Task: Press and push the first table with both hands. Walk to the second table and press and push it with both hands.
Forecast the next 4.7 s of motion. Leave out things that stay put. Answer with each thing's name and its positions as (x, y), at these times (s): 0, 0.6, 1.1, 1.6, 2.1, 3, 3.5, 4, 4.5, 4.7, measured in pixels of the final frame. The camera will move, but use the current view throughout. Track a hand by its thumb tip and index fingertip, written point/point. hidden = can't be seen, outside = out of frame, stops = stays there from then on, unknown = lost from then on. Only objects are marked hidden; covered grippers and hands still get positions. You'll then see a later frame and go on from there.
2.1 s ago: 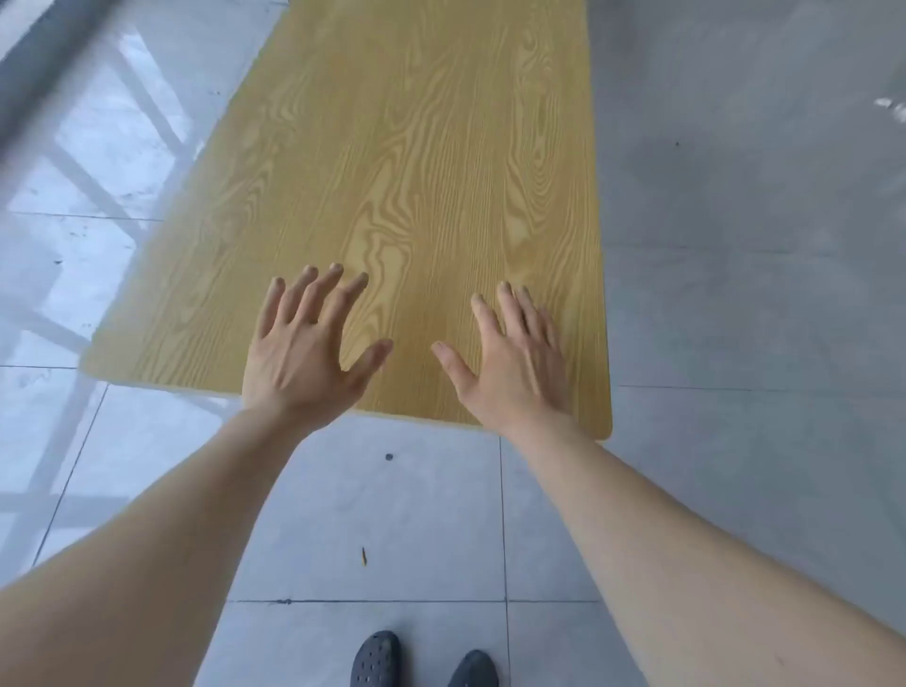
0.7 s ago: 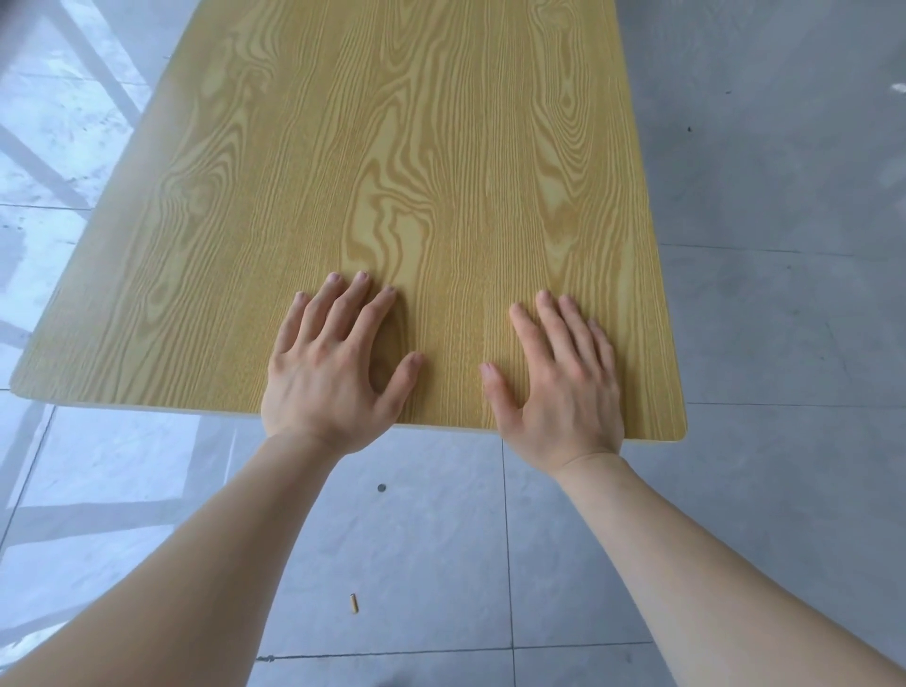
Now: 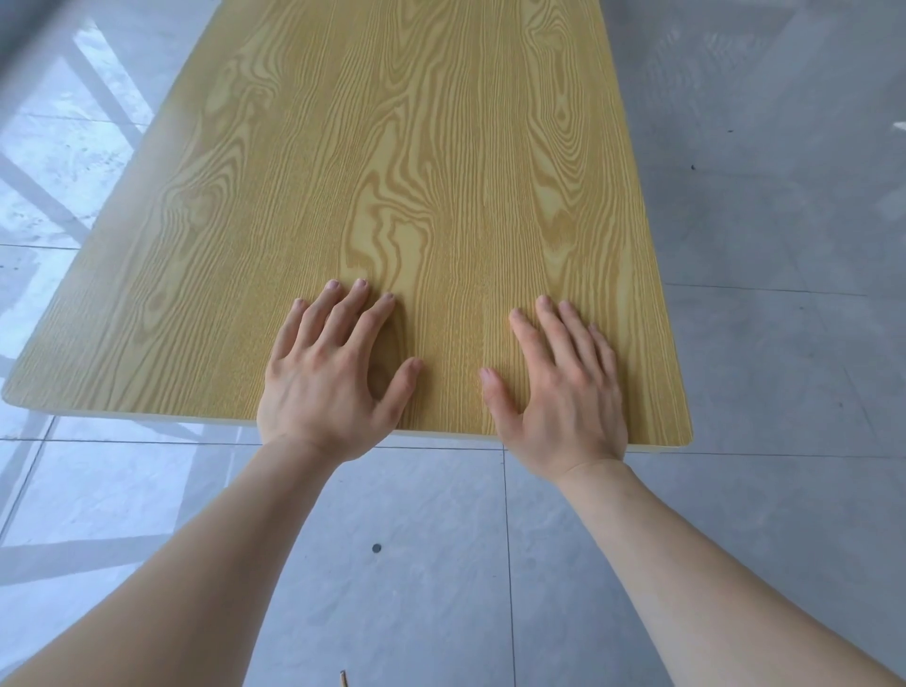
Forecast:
wood-grain rectangular table: (401, 130) (407, 104) (412, 71) (422, 63) (384, 81) (384, 81) (384, 81) (384, 81) hidden hidden
left hand: (412, 356)/(383, 297) (421, 305)/(391, 254) (430, 268)/(401, 223) (430, 270)/(400, 224) (464, 231)/(423, 216) outside outside outside outside outside
right hand: (492, 366)/(524, 312) (494, 315)/(524, 268) (499, 275)/(527, 233) (499, 276)/(527, 236) (528, 247)/(547, 215) outside outside outside outside outside

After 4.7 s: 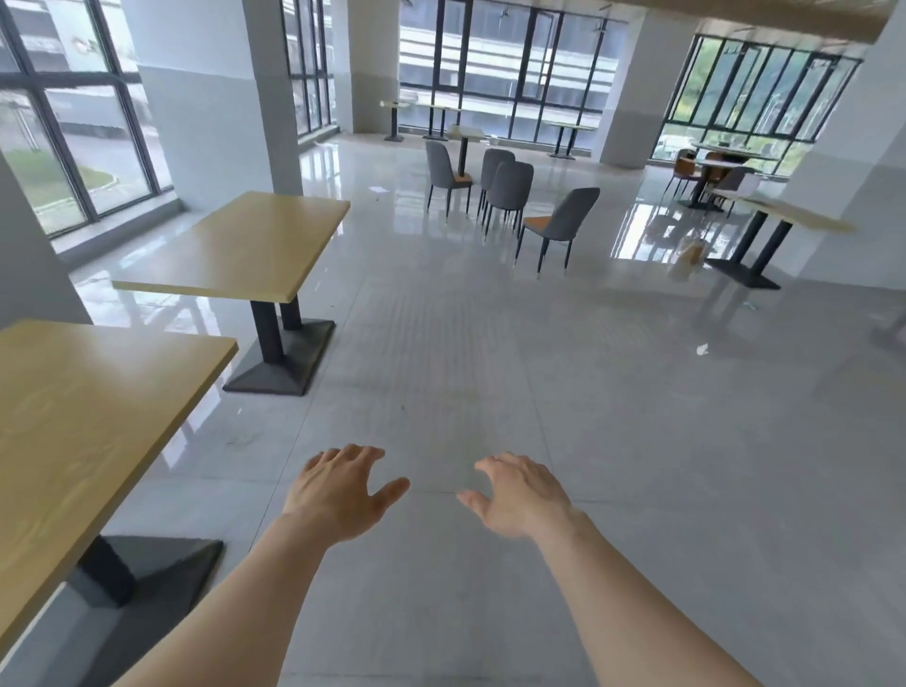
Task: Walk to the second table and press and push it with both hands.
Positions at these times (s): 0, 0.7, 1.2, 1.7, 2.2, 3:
left hand: (407, 477)/(383, 447) (417, 258)/(402, 255) (389, 202)/(377, 205) (386, 180)/(377, 184) (383, 162)/(375, 166) (319, 155)/(310, 162)
right hand: (463, 492)/(482, 468) (440, 269)/(450, 269) (407, 206)/(413, 209) (401, 186)/(407, 189) (397, 167)/(402, 171) (331, 154)/(330, 157)

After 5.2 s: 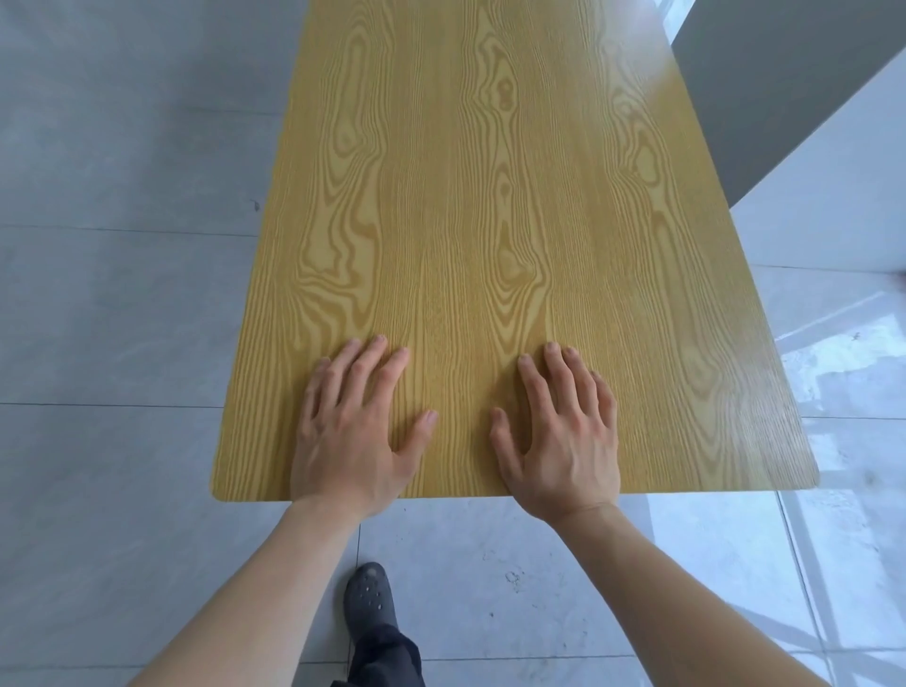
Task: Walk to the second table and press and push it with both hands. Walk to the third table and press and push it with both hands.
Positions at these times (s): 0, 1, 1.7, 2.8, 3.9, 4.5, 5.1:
wood-grain rectangular table: (493, 170) (487, 104) (487, 75) (515, 47) stops
left hand: (426, 407)/(398, 350) (421, 260)/(397, 220) (420, 207)/(397, 172) (395, 91)/(362, 66) outside outside outside
right hand: (503, 408)/(535, 361) (484, 269)/(514, 234) (477, 216)/(506, 188) (472, 131)/(500, 113) outside outside outside

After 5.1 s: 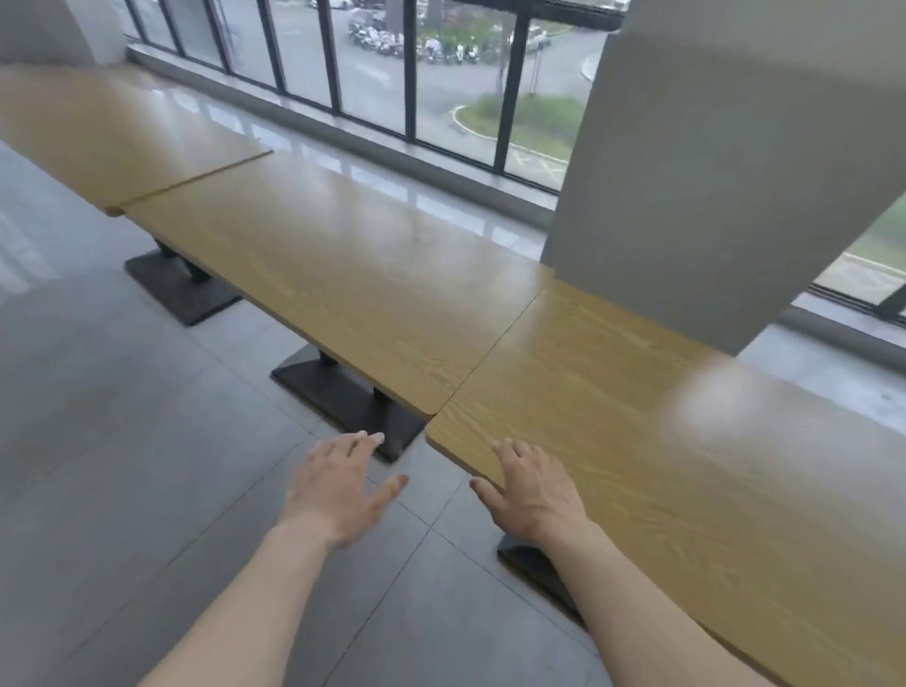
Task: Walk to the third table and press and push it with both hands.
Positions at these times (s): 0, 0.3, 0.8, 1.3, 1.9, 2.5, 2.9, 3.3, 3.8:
wood-grain rectangular table: (722, 475) (722, 475) (695, 465) (705, 460) (715, 483) (715, 483) (715, 483) (687, 468) (681, 460)
left hand: (404, 467)/(380, 423) (484, 448)/(474, 410) (506, 444)/(506, 412) (517, 431)/(516, 401) (522, 424)/(521, 399) (590, 302)/(588, 292) (623, 291)/(622, 277) (621, 297)/(605, 299) (612, 296)/(595, 297)
right hand: (474, 474)/(496, 438) (537, 467)/(567, 443) (541, 472)/(573, 462) (553, 456)/(585, 448) (554, 444)/(581, 448) (631, 336)/(654, 339) (640, 296)/(663, 302) (634, 301)/(650, 321) (623, 302)/(639, 321)

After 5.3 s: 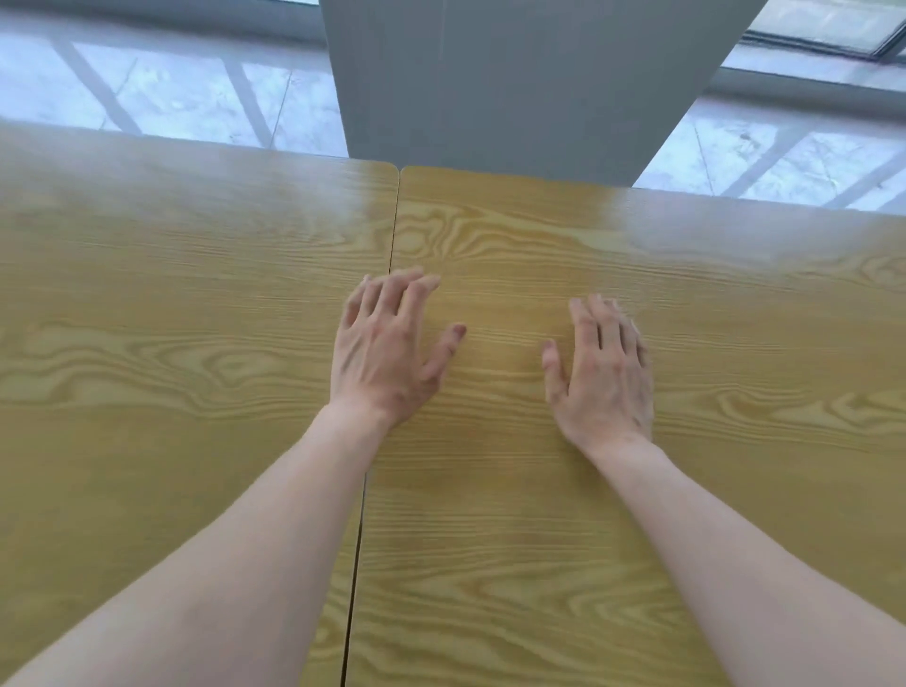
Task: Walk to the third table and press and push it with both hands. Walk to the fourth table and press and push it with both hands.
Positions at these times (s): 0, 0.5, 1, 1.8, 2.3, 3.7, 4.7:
left hand: (458, 324)/(433, 284) (533, 613)/(508, 529) (505, 601)/(492, 528) (509, 636)/(480, 533) outside unknown
right hand: (553, 341)/(581, 306) (611, 574)/(640, 514) (574, 594)/(635, 518) (594, 610)/(629, 532) outside unknown

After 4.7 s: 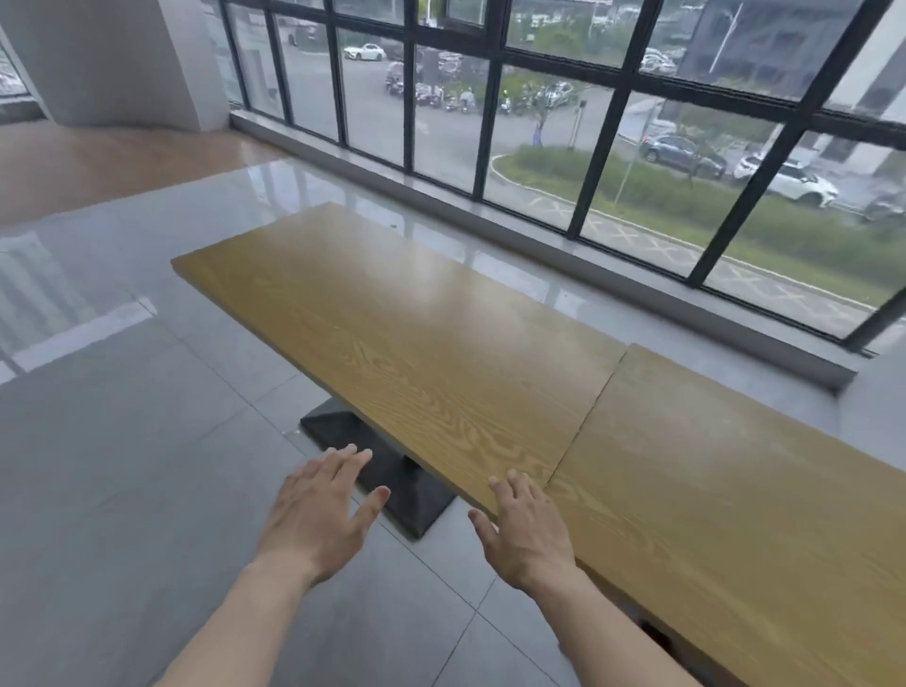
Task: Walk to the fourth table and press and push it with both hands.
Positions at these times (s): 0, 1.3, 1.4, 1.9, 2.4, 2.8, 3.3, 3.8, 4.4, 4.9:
wood-grain rectangular table: (389, 333) (441, 349) (441, 347) (449, 341) (422, 329) (422, 329) (422, 329) (422, 329) (464, 359) (468, 359)
left hand: (382, 481)/(367, 442) (446, 432)/(455, 406) (448, 431)/(456, 405) (459, 420)/(465, 395) (458, 415)/(463, 396) (483, 352)/(483, 347) (537, 296)/(535, 291) (575, 310)/(566, 311) (579, 315)/(562, 318) (581, 316)/(564, 320)
right hand: (474, 502)/(494, 471) (475, 451)/(501, 443) (476, 451)/(503, 442) (485, 437)/(511, 430) (481, 436)/(508, 431) (513, 381)/(537, 378) (562, 318)/(583, 316) (580, 312)/(595, 320) (585, 317)/(595, 334) (586, 318)/(597, 335)

